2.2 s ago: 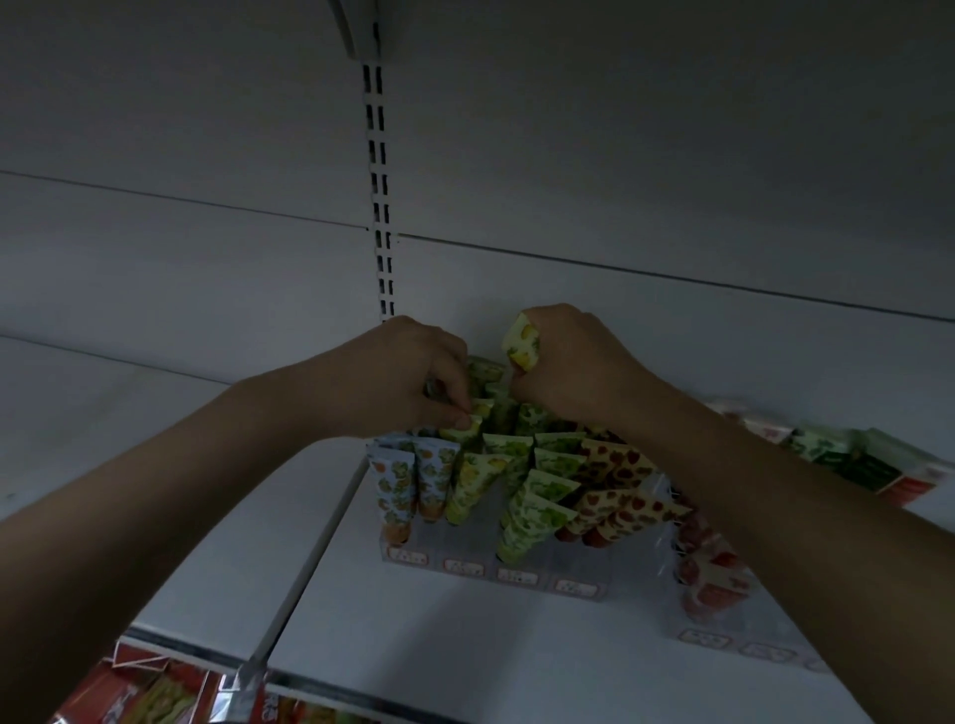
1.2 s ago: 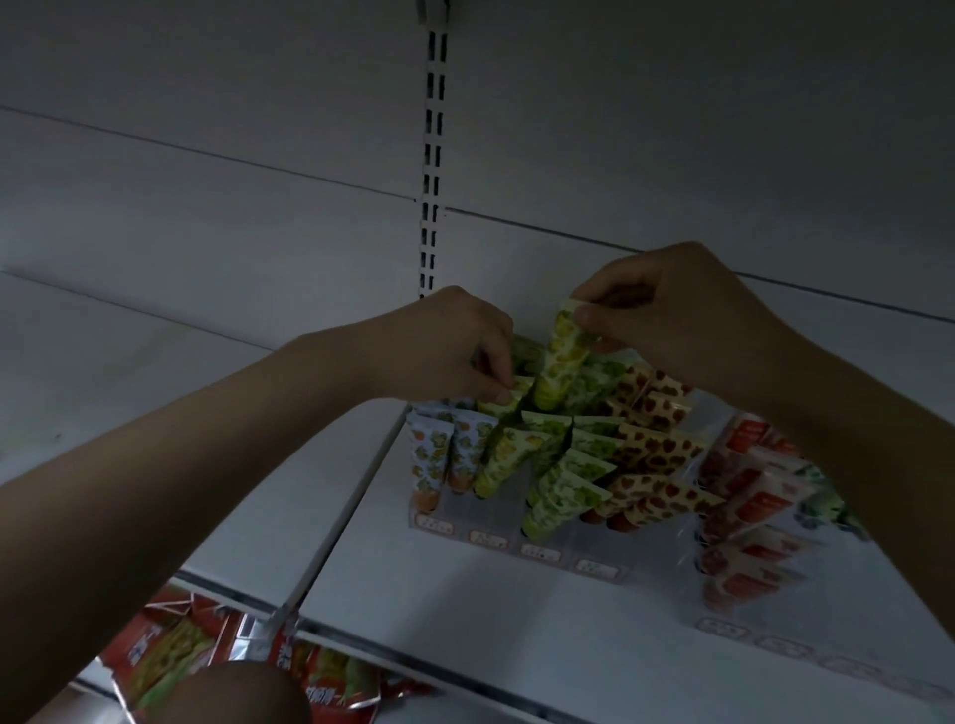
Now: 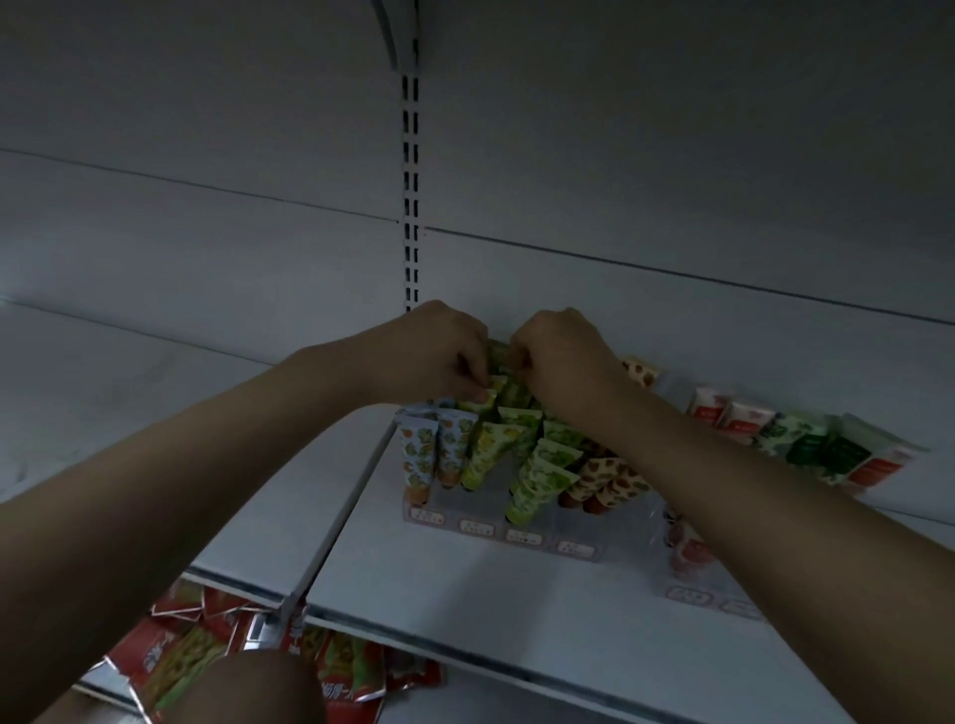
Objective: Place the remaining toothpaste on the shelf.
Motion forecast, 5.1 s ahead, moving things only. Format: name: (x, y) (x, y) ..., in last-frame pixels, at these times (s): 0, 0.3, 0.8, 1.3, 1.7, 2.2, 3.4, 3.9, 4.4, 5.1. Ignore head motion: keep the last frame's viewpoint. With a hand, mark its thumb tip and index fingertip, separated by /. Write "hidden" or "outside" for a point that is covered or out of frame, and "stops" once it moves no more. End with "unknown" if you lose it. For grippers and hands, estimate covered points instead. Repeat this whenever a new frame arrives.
green patterned tube: hidden hidden hidden hidden hidden hidden outside outside outside (492, 664)
left hand: (486, 397)/(483, 390) (484, 401)/(486, 390) (495, 371)/(501, 363) (534, 659)/(515, 685) outside outside outside outside outside (448, 670)/(449, 670)
right hand: (531, 363)/(520, 371) (537, 365)/(522, 369) (537, 338)/(537, 361) (595, 637)/(586, 695) outside outside outside outside outside outside

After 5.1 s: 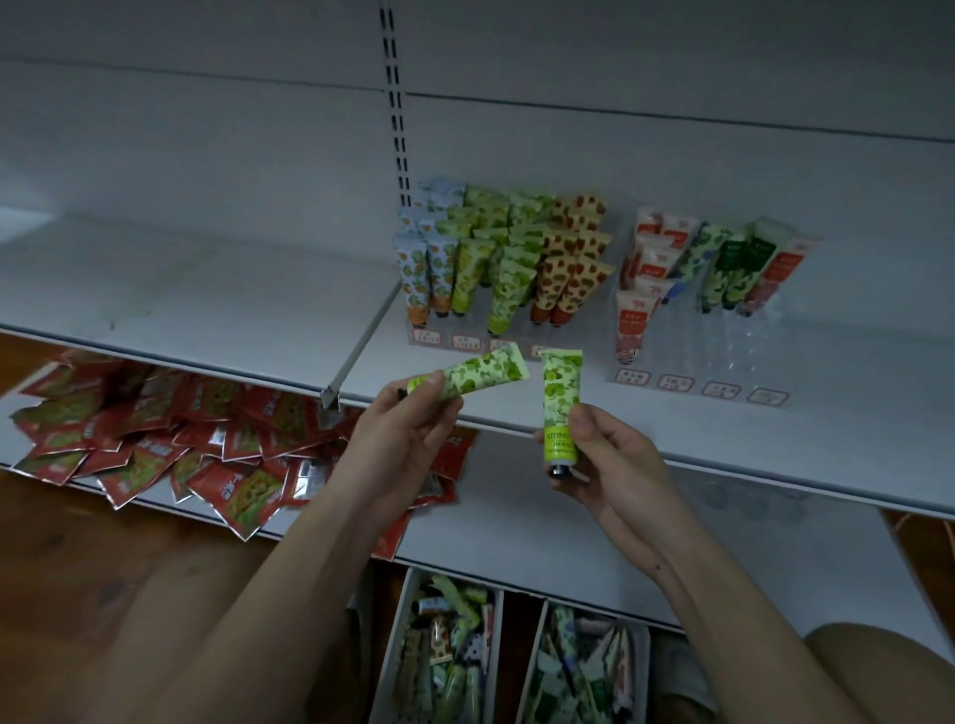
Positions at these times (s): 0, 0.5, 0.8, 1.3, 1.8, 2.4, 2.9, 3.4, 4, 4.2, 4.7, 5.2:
green patterned tube: (561, 408) (571, 396) (574, 397) (596, 386) (570, 339) (541, 279) (540, 267) (540, 260) (537, 255) (536, 254) (526, 262) (529, 279)
green patterned tube: (469, 375) (488, 373) (489, 382) (512, 389) (474, 330) (484, 311) (489, 314) (492, 312) (518, 317) (522, 317) (524, 325) (509, 320)
left hand: (438, 377)/(439, 380) (489, 410)/(493, 366) (506, 410)/(505, 380) (535, 421)/(521, 391) (499, 351)/(481, 326) (498, 334)/(487, 300) (499, 339)/(488, 305) (508, 334)/(493, 300) (520, 341)/(512, 310) (521, 339)/(513, 309) (520, 344)/(518, 310) (510, 345)/(500, 312)
right hand: (572, 415)/(544, 416) (584, 412)/(550, 407) (591, 402)/(553, 399) (597, 401)/(573, 391) (559, 349)/(563, 347) (531, 289)/(544, 270) (552, 259)/(545, 232) (538, 256)/(541, 242) (538, 254)/(540, 240) (539, 254)/(546, 246) (540, 254)/(529, 254) (541, 256)/(532, 253)

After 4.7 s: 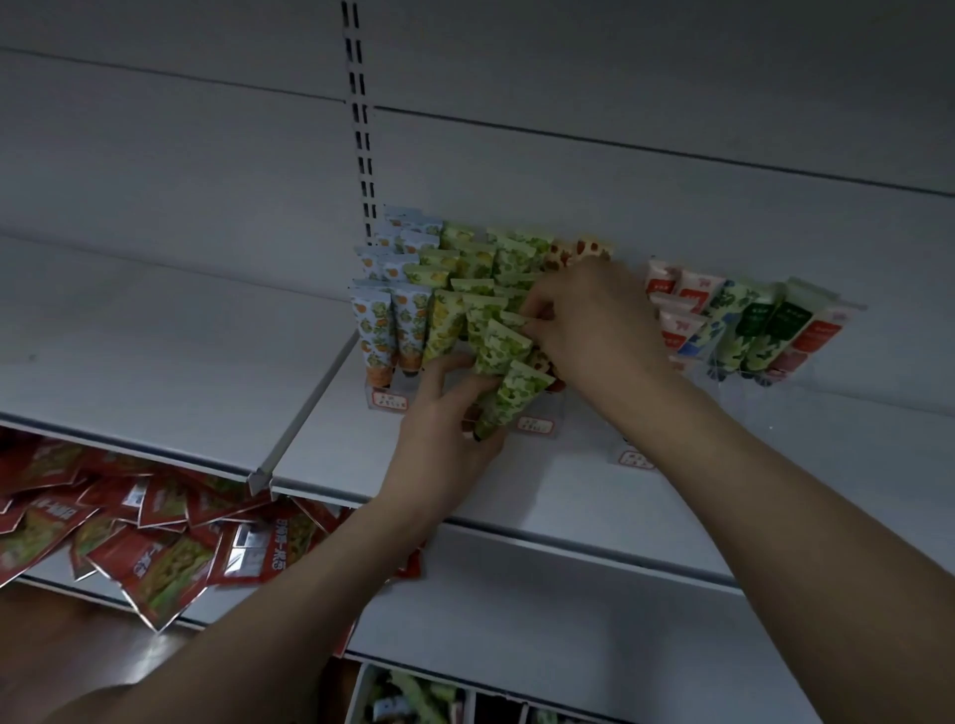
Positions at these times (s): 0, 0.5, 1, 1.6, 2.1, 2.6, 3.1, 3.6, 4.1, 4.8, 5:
green patterned tube: (515, 324) (519, 343) (523, 347) (524, 348) (516, 332) (521, 320) stops
green patterned tube: (510, 397) (492, 388) (488, 389) (488, 387) (490, 383) (500, 377) (541, 369) (526, 360) (513, 362) (508, 367) (514, 362)
green patterned tube: (500, 346) (500, 346) (500, 346) (500, 346) (500, 346) (500, 346) (497, 351) (492, 348) (476, 348) stops
left hand: (504, 421)/(503, 379) (492, 419)/(481, 378) (495, 420)/(480, 381) (493, 421)/(482, 381) (498, 416)/(484, 375) (508, 417)/(492, 378) (481, 382)/(463, 347) (492, 379)/(473, 357) (480, 377)/(462, 357) stops
right hand: (533, 316)/(519, 314) (533, 315)/(522, 311) (548, 308)/(531, 303) (550, 304)/(525, 306) (545, 319)/(525, 331) (484, 397)/(496, 392) (536, 375)/(550, 387) (523, 367)/(533, 367) (520, 370)/(522, 370) stops

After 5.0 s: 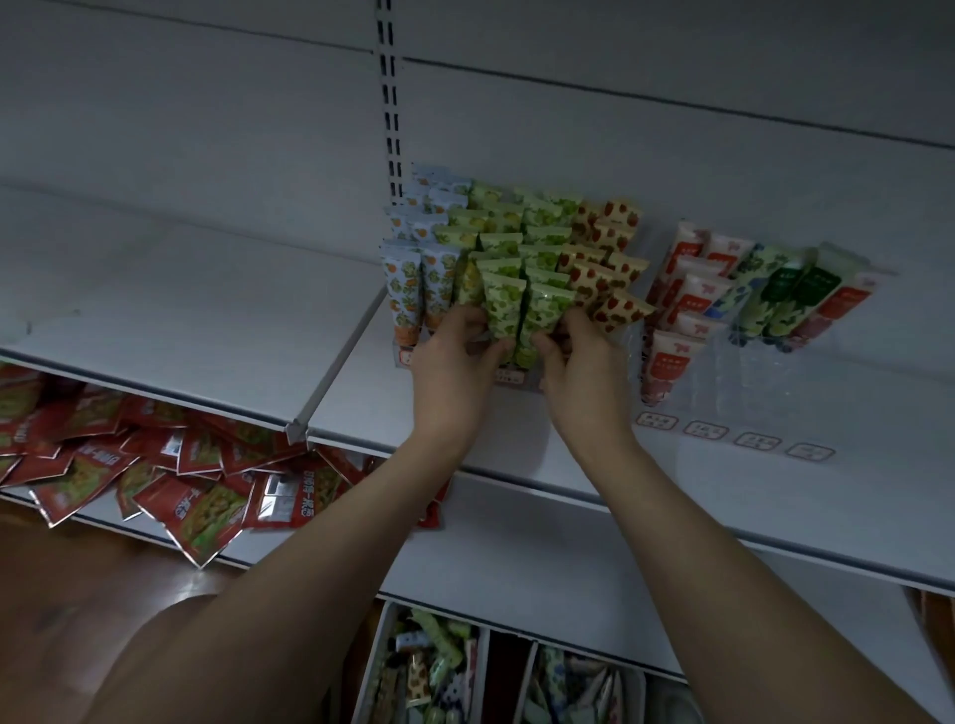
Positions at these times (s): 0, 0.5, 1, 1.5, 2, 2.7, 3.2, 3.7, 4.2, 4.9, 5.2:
left hand: (507, 339)/(488, 317) (506, 339)/(489, 318) (505, 339)/(485, 317) (507, 337)/(486, 317) (508, 337)/(487, 314) (508, 352)/(482, 315) (500, 476)/(484, 458) (402, 677)/(415, 666) (394, 685)/(393, 677) (404, 723)/(393, 683) (407, 719)/(392, 700)
right hand: (541, 333)/(546, 337) (539, 351)/(551, 311) (539, 354)/(551, 314) (541, 358)/(542, 321) (535, 346)/(546, 325) (577, 344)/(584, 332) (530, 480)/(533, 500) (464, 697)/outside (448, 690)/(443, 681) (421, 698)/(419, 710) (409, 697)/(418, 708)

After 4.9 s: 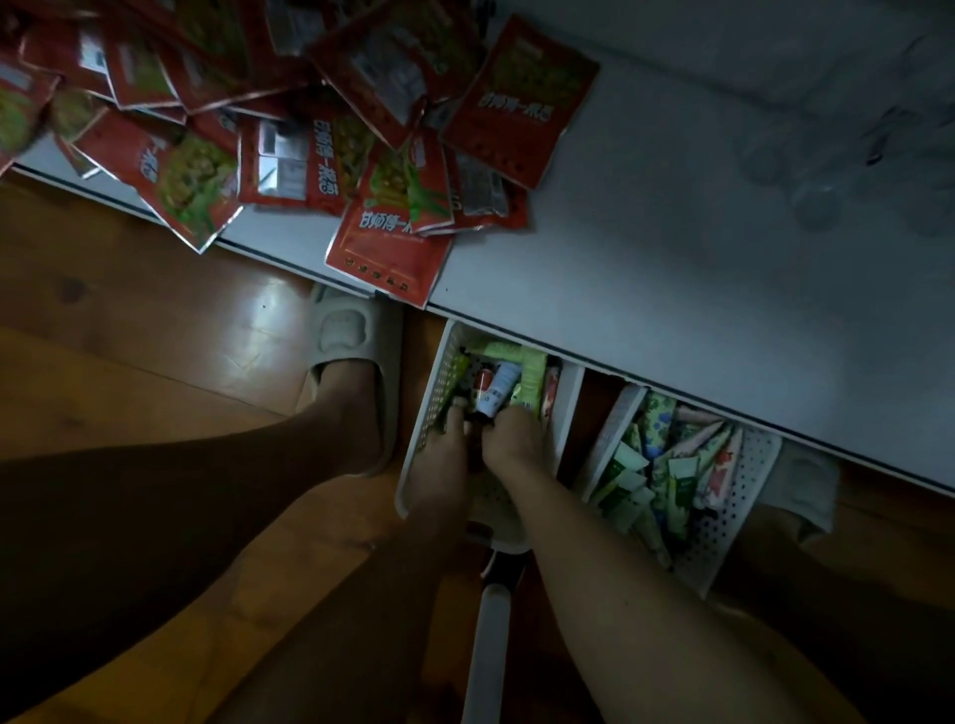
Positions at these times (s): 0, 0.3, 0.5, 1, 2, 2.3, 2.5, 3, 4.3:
cream tube with brown spots: hidden hidden (448, 424) (444, 356) hidden hidden hidden hidden outside
left hand: (470, 442)/(457, 404) (473, 439)/(456, 419) (460, 429)/(454, 429) (445, 280)/(545, 326) unknown
right hand: (490, 422)/(486, 431) (476, 419)/(485, 428) (489, 425)/(498, 452) (945, 433)/(847, 434) unknown

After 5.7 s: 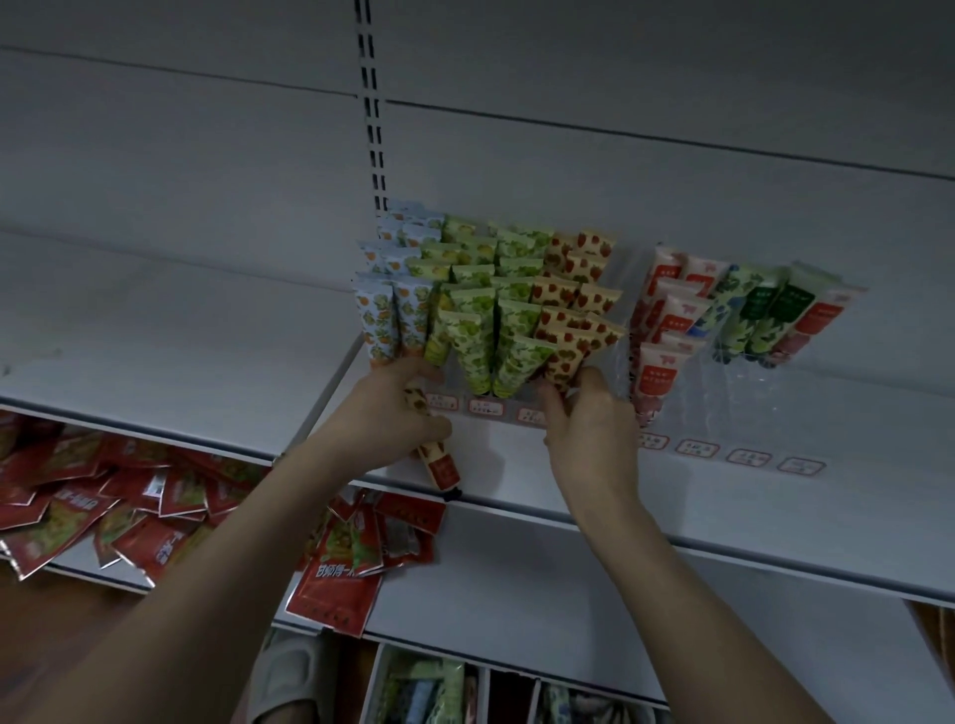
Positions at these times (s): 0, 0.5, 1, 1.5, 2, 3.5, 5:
cream tube with brown spots: (428, 440) (450, 459) (490, 441) (555, 413) (578, 374) (537, 357) (543, 369)
left hand: (442, 415)/(444, 372) (462, 436)/(466, 396) (511, 430)/(484, 391) (531, 365)/(511, 328) (512, 336)/(510, 318) (504, 346)/(513, 304) (460, 535)/(443, 543)
right hand: (547, 379)/(559, 393) (553, 378)/(564, 397) (528, 415)/(525, 447) (552, 446)/(545, 439) (571, 376)/(574, 372) (567, 339)/(547, 304) (481, 548)/(495, 582)

